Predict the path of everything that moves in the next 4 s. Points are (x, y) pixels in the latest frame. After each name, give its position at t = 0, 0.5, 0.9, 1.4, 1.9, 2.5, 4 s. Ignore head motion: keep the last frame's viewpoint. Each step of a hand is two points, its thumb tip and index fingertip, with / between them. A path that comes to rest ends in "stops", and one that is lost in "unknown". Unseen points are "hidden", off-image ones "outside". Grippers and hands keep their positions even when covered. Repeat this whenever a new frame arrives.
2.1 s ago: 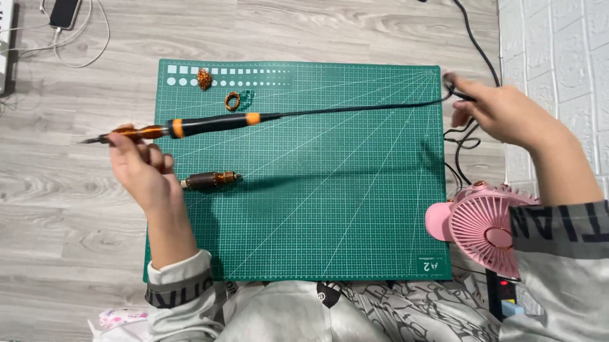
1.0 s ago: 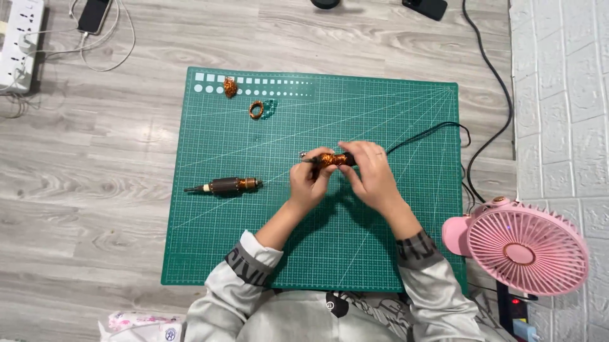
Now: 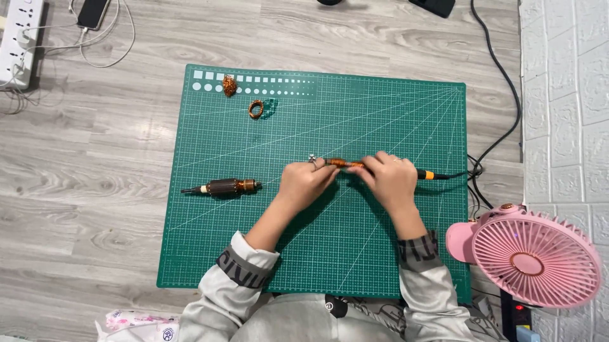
black and orange soldering iron wrapped with copper wire: (374, 168) (374, 175) (371, 170) (384, 160) (379, 164) stops
left hand: (335, 169)/(334, 168) (338, 182)/(342, 180) (333, 171)/(330, 172) (340, 165)/(338, 175) (334, 162)/(333, 150) (336, 165)/(338, 158) (332, 162)/(325, 163)
right hand: (351, 168)/(365, 162) (354, 184)/(358, 173) (347, 170)/(363, 166) (364, 157)/(376, 152) (360, 159)/(368, 157) (356, 163)/(363, 163) (356, 170)/(366, 163)

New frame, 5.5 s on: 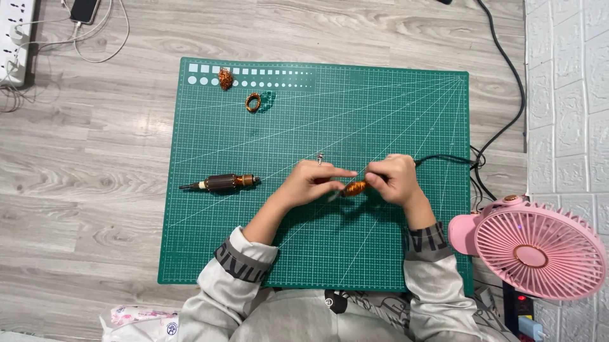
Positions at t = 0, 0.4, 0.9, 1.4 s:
black and orange soldering iron wrapped with copper wire: (371, 181) (371, 158) (369, 159) (366, 153)
left hand: (344, 186)/(352, 176) (331, 158)/(330, 156) (338, 154)/(339, 148) (332, 145)/(335, 145)
right hand: (361, 176)/(374, 182) (349, 157)/(366, 150) (353, 158)/(360, 147) (285, 308)/(272, 285)

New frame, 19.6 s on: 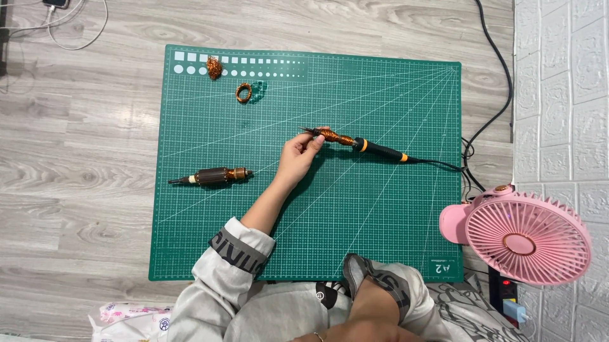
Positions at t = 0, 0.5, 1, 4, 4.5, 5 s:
left hand: (324, 138)/(327, 132) (326, 137)/(328, 131) (316, 136)/(317, 140) (321, 139)/(324, 133) stops

